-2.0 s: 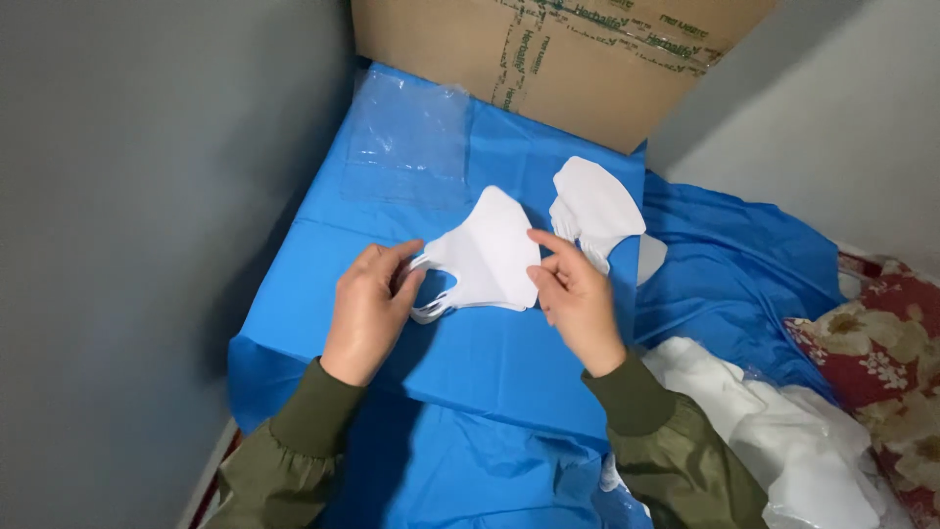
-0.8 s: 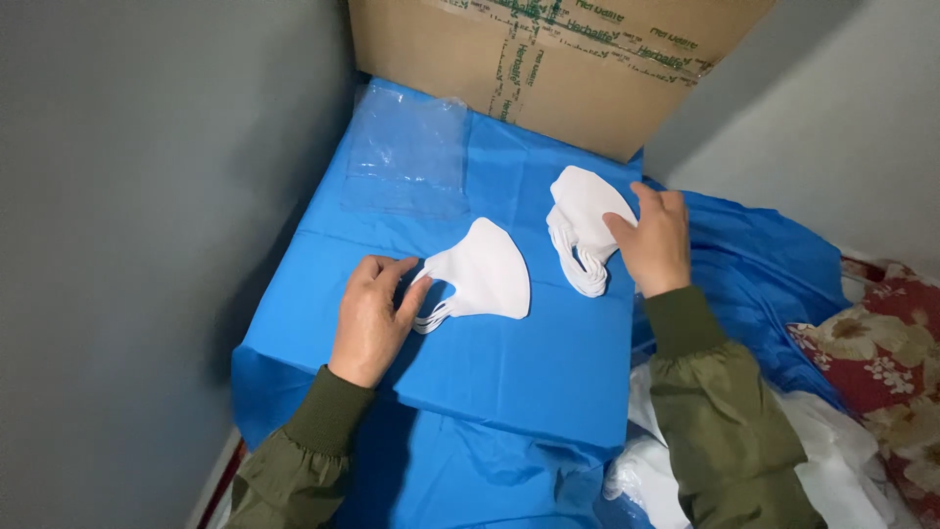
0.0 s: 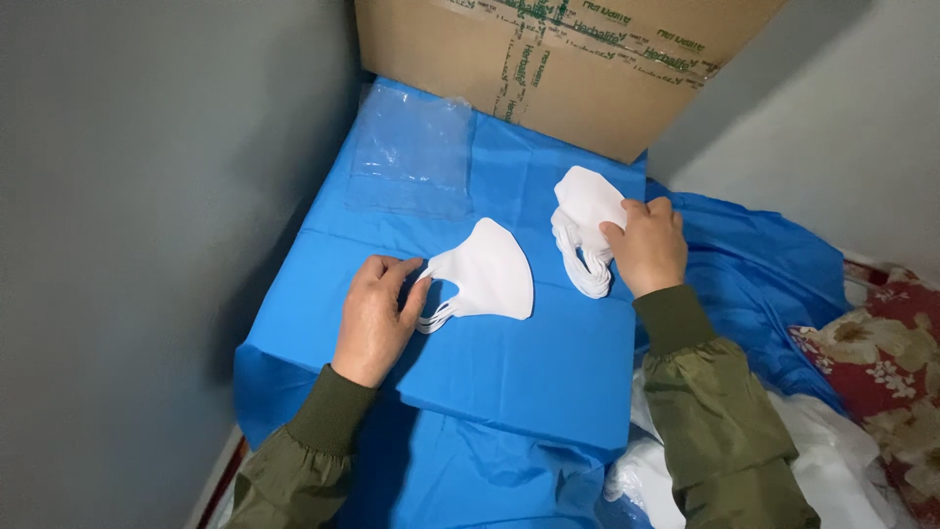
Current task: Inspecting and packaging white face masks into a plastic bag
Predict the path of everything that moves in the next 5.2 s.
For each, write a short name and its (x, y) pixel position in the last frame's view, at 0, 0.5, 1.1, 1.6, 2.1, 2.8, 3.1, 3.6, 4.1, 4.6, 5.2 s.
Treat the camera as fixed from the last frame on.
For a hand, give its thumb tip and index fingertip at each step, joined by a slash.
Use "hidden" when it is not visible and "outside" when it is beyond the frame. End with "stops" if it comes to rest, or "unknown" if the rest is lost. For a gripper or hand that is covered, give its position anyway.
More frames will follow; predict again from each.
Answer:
white face mask: (592, 206) (592, 205) (591, 212) (496, 263) (493, 265) (483, 274) (489, 273) (489, 273) (489, 273) (489, 273) hidden
white face mask: hidden hidden hidden (600, 210) (600, 210) (600, 210) (600, 210) (594, 206) (593, 206) (589, 209) (484, 255)
left hand: (426, 278)/(419, 265) (424, 278)/(419, 265) (426, 276)/(421, 257) (461, 282)/(454, 241) (420, 281)/(423, 251) (420, 289)/(419, 270) (437, 283)/(424, 263) (435, 274)/(421, 261) (435, 276)/(421, 262) (435, 276)/(423, 259) (427, 279)/(419, 231)
right hand: (608, 227)/(630, 207) (606, 225)/(620, 223) (613, 231)/(626, 228) (533, 276)/(534, 263) (538, 277)/(530, 260) (529, 285)/(515, 272) (586, 242)/(587, 221) (602, 230)/(634, 204) (602, 230)/(628, 210) (609, 229)/(620, 222) (517, 273)/(514, 247)

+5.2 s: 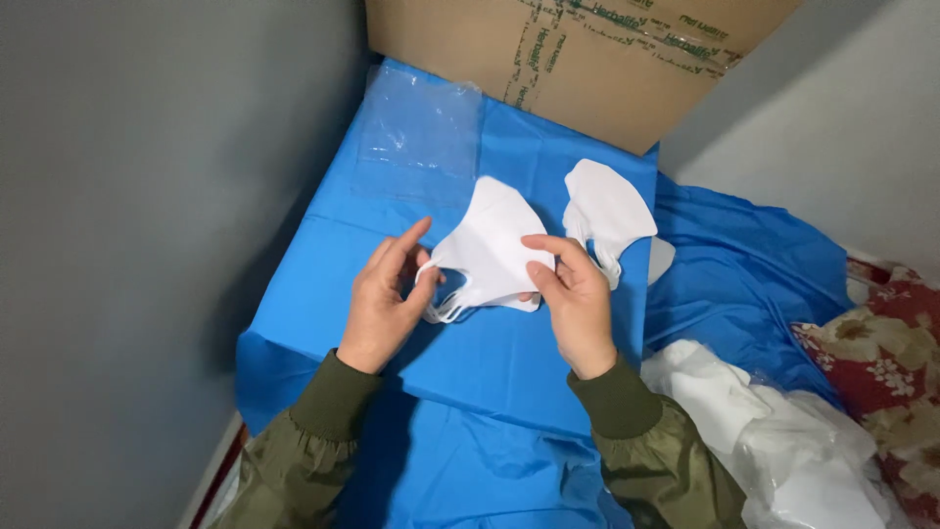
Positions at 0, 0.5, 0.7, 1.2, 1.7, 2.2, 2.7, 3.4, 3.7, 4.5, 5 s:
white face mask: (609, 206) (609, 206) (609, 206) (609, 206) (605, 198) (604, 200) (613, 195) (514, 246) (500, 258) stops
left hand: (434, 270)/(428, 220) (431, 281)/(437, 246) (418, 282)/(438, 248) (434, 275)/(435, 244) (431, 269)/(433, 243) (433, 268)/(434, 240) (437, 271)/(438, 244) (450, 275)/(434, 222) (428, 270)/(432, 243) (432, 279)/(430, 251) (441, 270)/(429, 249)
right hand: (527, 265)/(524, 239) (531, 278)/(527, 256) (527, 276)/(523, 256) (611, 229)/(632, 197) (612, 220)/(641, 197) (614, 225)/(635, 212) (629, 213)/(651, 179) (552, 277)/(554, 241) (536, 285)/(545, 241) (532, 281)/(525, 259) (616, 225)/(640, 196)

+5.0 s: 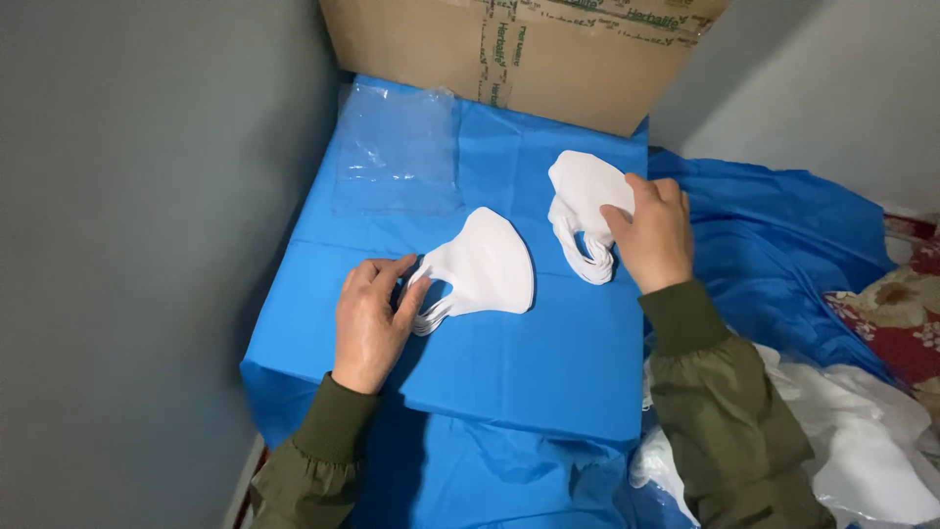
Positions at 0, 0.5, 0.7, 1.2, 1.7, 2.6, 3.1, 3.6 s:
white face mask: (590, 191) (588, 190) (588, 187) (591, 188) (590, 188) (491, 248) (481, 264) (485, 260)
left hand: (426, 279)/(414, 259) (421, 279)/(415, 260) (422, 280)/(415, 260) (422, 281)/(415, 260) (420, 283)/(416, 262) (445, 280)/(431, 232) (416, 294)/(413, 263) (426, 287)/(418, 258)
right hand: (607, 212)/(630, 179) (606, 212)/(626, 201) (604, 213)/(620, 208) (613, 215)/(640, 179) (610, 213)/(629, 197) (532, 261)/(518, 232) (517, 271)/(506, 246) (537, 259)/(528, 243)

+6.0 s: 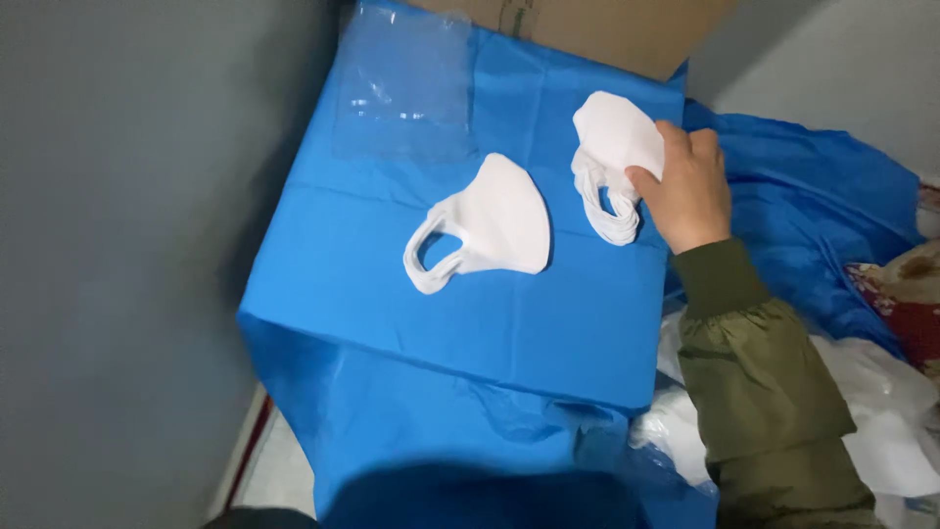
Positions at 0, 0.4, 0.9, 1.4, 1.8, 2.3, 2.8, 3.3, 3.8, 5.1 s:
white face mask: (618, 137) (621, 128) (622, 146) (642, 138) (579, 217) (505, 216) (497, 224) (505, 224) (505, 224) hidden
white face mask: hidden hidden hidden hidden (622, 138) (622, 138) (622, 138) (622, 138) (625, 139) (509, 217)
left hand: (468, 465)/(418, 423) (332, 383)/(310, 362) (310, 400)/(290, 388) unknown
right hand: (632, 173)/(664, 131) (640, 162)/(669, 114) (635, 177)/(672, 129) (642, 179)/(681, 133) (584, 260)/(642, 155) (546, 238)/(539, 208) (539, 243)/(528, 215) (632, 181)/(642, 150) (639, 169)/(674, 132) (562, 229)/(560, 185)

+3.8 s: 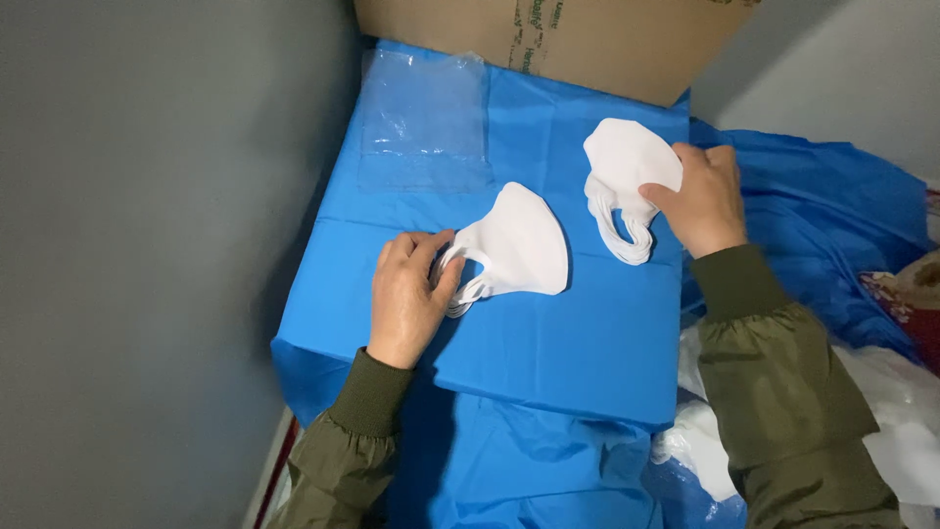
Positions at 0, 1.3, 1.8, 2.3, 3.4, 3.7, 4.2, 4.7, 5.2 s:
white face mask: (632, 162) (525, 240) (514, 245) (521, 246) (521, 246) (521, 246) (521, 246) hidden hidden
white face mask: hidden (632, 173) (632, 173) (632, 173) (628, 164) (627, 164) (629, 161) (536, 224) (515, 242)
left hand: (459, 260)/(450, 237) (449, 256)/(449, 226) (443, 265)/(451, 242) (457, 257)/(446, 231) (456, 255)/(445, 229) (456, 255)/(445, 229) (457, 255)/(442, 222) (455, 247)/(449, 209) (445, 273)/(447, 242)
right hand: (645, 186)/(678, 150) (574, 247)/(571, 205) (561, 256)/(545, 236) (647, 196)/(664, 163) (644, 190)/(677, 142) (647, 190)/(676, 143) (672, 167)/(673, 162) (590, 244)/(604, 185) (556, 255)/(546, 222)

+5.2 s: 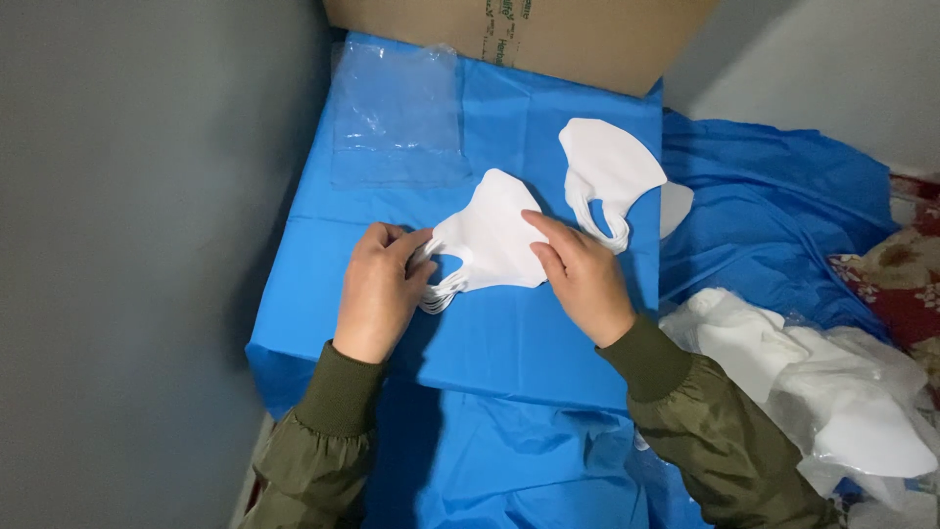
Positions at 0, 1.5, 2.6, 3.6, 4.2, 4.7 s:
white face mask: (611, 165) (604, 157) (499, 233) stops
white face mask: hidden hidden (607, 164) (607, 164) (603, 157) (571, 191)
left hand: (426, 268)/(426, 237) (428, 244)/(410, 221) (435, 258)/(427, 226) (435, 252)/(419, 224) (433, 250)/(417, 223) (460, 270)/(417, 197)
right hand: (537, 246)/(525, 213) (631, 173)/(647, 148) (544, 243)/(539, 199) (627, 171)/(644, 135) (630, 171)/(647, 148) (608, 202)/(605, 169)

